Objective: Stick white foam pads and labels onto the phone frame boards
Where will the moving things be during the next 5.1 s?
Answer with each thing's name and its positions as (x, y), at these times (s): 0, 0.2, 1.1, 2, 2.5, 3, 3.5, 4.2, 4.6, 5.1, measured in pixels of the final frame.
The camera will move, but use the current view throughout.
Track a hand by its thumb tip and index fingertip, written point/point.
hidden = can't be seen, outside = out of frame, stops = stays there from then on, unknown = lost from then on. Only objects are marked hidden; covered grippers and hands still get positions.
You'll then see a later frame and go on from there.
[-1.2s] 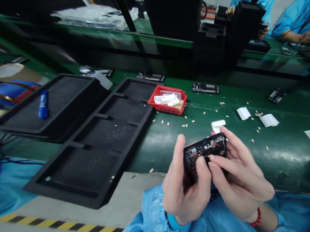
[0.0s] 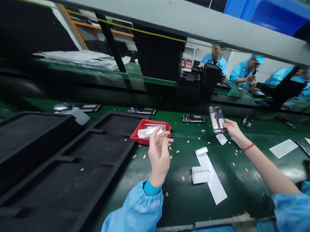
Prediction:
black phone frame board: (217, 119) (221, 112) (225, 119) stops
black phone frame board: (194, 119) (194, 119) (185, 149) (177, 151) (168, 160) (165, 162) (167, 157) (165, 152) stops
left hand: (167, 138)/(161, 127) (161, 142)/(161, 135) (183, 149)/(181, 138) (172, 151)/(178, 151) (157, 146)/(151, 138) (165, 148)/(162, 139) (171, 156)/(164, 144) (170, 159)/(160, 145) (172, 157)/(162, 145) (172, 157)/(161, 145)
right hand: (216, 122)/(216, 121) (210, 112)/(212, 109) (188, 151)/(190, 141) (177, 146)/(176, 149) (157, 121)/(163, 123) (178, 126)/(177, 127) (180, 154)/(177, 156) (177, 155)/(176, 158) (177, 157)/(175, 158) (179, 154)/(179, 152)

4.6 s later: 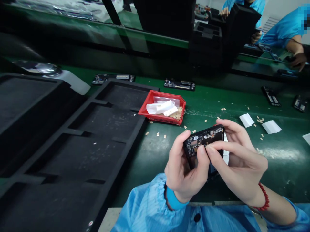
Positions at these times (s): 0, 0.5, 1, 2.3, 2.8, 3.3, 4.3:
black phone frame board: (206, 152) (206, 153) (205, 144) (212, 139) (210, 140) (209, 140) (225, 163)
long white label backing strip: (226, 153) hidden hidden (223, 163) (226, 163) (224, 162) (259, 168)
left hand: (200, 145)/(188, 130) (200, 146)/(186, 130) (200, 132)/(185, 110) (218, 126)/(219, 127) (216, 126)/(217, 126) (214, 126)/(216, 126) (206, 132)/(204, 126)
right hand: (208, 147)/(208, 151) (210, 144)/(214, 143) (213, 125)/(214, 123) (226, 125)/(222, 124) (227, 128)/(219, 130) (226, 128)/(222, 130) (237, 152)/(248, 166)

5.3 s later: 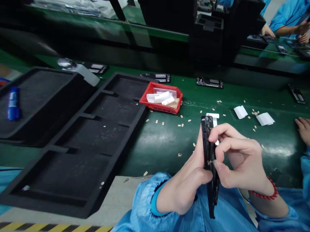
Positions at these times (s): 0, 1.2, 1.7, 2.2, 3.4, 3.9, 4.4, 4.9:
left hand: (206, 174)/(213, 125) (211, 156)/(216, 122) (202, 159)/(208, 125) unknown
right hand: (213, 162)/(220, 170) (206, 158)/(213, 161) (204, 167)/(204, 169) (208, 160)/(203, 173) (215, 145)/(213, 142) (206, 145)/(207, 149) (218, 158)/(222, 123) (222, 152)/(220, 128)

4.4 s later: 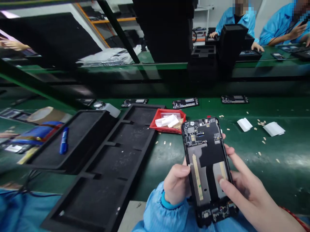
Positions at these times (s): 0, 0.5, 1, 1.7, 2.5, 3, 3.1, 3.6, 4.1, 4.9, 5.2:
black phone frame board: (208, 169) (213, 153) (212, 132) (217, 101) stops
black phone frame board: (235, 99) (235, 99) (235, 99) (240, 96) (198, 143) (194, 139) (194, 139) (190, 143) (185, 146) (171, 151) (173, 150)
right hand: (220, 180)/(221, 142) (224, 172)/(220, 147) (214, 133)/(211, 125) (238, 86)/(239, 82) (197, 133)/(196, 133) (192, 134)/(189, 135) (192, 135)/(191, 136) (181, 110)/(181, 113) (182, 117)/(181, 120) (187, 145)/(183, 149) (187, 145)/(185, 150)

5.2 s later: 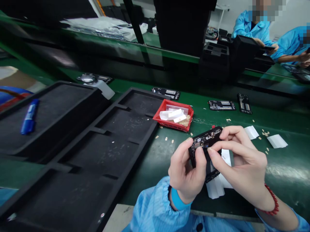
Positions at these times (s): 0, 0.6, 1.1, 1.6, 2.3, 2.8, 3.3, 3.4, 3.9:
black phone frame board: (208, 155) (207, 157) (205, 157) (205, 158) (208, 164) (210, 167) (237, 91) (232, 94) (236, 101)
black phone frame board: (222, 105) (222, 105) (222, 105) (222, 105) (222, 105) (222, 105) (222, 105) (222, 105) (267, 99)
left hand: (198, 149)/(188, 139) (196, 150)/(186, 141) (199, 147)/(189, 139) (197, 145)/(189, 135) (193, 150)/(189, 132) (196, 147)/(193, 133) (196, 135)/(194, 124) (193, 135)/(193, 125) (200, 135)/(201, 130)
right hand: (212, 148)/(211, 154) (209, 148)/(209, 154) (208, 150)/(206, 153) (208, 144)/(213, 149) (208, 142)/(213, 144) (221, 164)/(224, 142) (218, 92)/(219, 91) (221, 93)/(222, 91) (243, 101)/(243, 98)

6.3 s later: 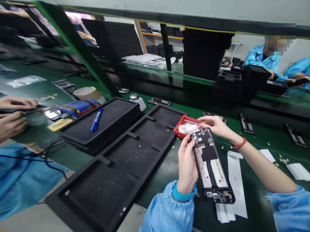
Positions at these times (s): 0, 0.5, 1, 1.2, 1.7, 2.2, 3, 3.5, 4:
black phone frame board: (212, 166) (215, 165) (214, 165) (214, 164) (215, 163) (213, 164) (205, 159) (258, 124) (256, 123)
black phone frame board: (215, 117) (215, 117) (215, 117) (215, 117) (215, 117) (215, 117) (215, 117) (215, 117) (244, 121)
left hand: (196, 138)/(193, 133) (205, 152)/(200, 139) (205, 156)/(200, 141) (204, 157)/(199, 142) (208, 158)/(199, 142) (207, 155)/(199, 142) (199, 141)/(188, 131) (199, 142)/(196, 134) (200, 144)/(200, 138)
right hand: (201, 124)/(199, 125) (215, 157)/(216, 159) (216, 156)/(215, 161) (216, 155)/(215, 159) (216, 155)/(215, 159) (218, 154)/(219, 158) (211, 158)/(211, 142) (255, 119)/(257, 117) (232, 122)/(232, 119)

